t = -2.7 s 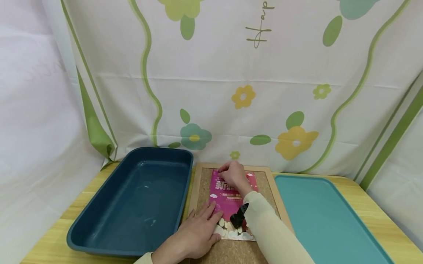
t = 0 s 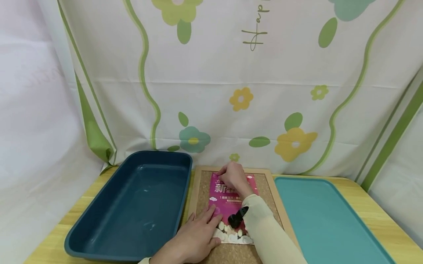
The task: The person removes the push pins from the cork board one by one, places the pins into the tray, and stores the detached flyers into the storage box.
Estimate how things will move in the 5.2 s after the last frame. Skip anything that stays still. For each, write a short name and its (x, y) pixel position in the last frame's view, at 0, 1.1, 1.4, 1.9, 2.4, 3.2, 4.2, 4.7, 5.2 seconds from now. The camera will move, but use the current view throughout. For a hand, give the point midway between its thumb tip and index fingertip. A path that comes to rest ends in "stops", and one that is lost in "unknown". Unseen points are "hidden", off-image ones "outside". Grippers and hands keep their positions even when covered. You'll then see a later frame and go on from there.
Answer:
purple push pin: (219, 175) (219, 175) (219, 175) (219, 176) (220, 176) (220, 174) (232, 170) (236, 166) (245, 167)
right hand: (217, 178) (217, 178) (218, 178) (218, 178) (218, 178) (220, 175) (233, 171) (236, 167) (246, 167)

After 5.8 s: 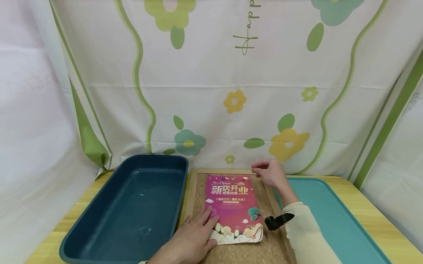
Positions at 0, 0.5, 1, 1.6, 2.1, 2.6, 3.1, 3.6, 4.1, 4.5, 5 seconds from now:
purple push pin: (252, 169) (265, 170) (274, 171) (283, 175) (283, 181) (283, 184) stops
right hand: (253, 169) (267, 171) (276, 172) (285, 176) (287, 181) (286, 184) stops

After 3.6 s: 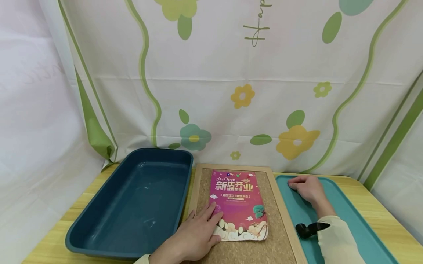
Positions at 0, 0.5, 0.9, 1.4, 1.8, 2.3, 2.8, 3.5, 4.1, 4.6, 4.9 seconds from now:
right hand: (292, 184) (291, 184) (291, 184) (292, 183) (292, 182) (289, 179) (284, 176) (271, 174) (263, 171) (247, 165) (236, 164)

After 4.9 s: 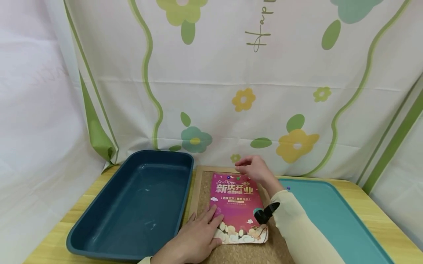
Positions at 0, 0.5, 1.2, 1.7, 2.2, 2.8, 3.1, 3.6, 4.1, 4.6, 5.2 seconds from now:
right hand: (237, 167) (231, 172) (229, 176) (229, 178) (227, 178) (227, 178) (227, 179) (227, 179) (227, 179) (229, 178) (235, 174)

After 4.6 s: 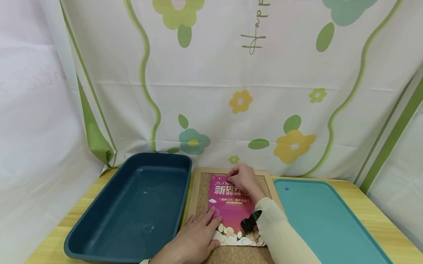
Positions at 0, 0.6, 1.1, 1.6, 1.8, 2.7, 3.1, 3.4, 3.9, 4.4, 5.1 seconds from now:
dark blue push pin: (228, 177) (234, 174) (240, 175) (245, 174) (247, 174) (255, 177) (262, 177) (272, 176) (286, 177) (291, 190) (293, 190)
right hand: (227, 179) (233, 175) (241, 175) (246, 174) (248, 174) (256, 177) (265, 179) (275, 178) (289, 179) (294, 189) (296, 189)

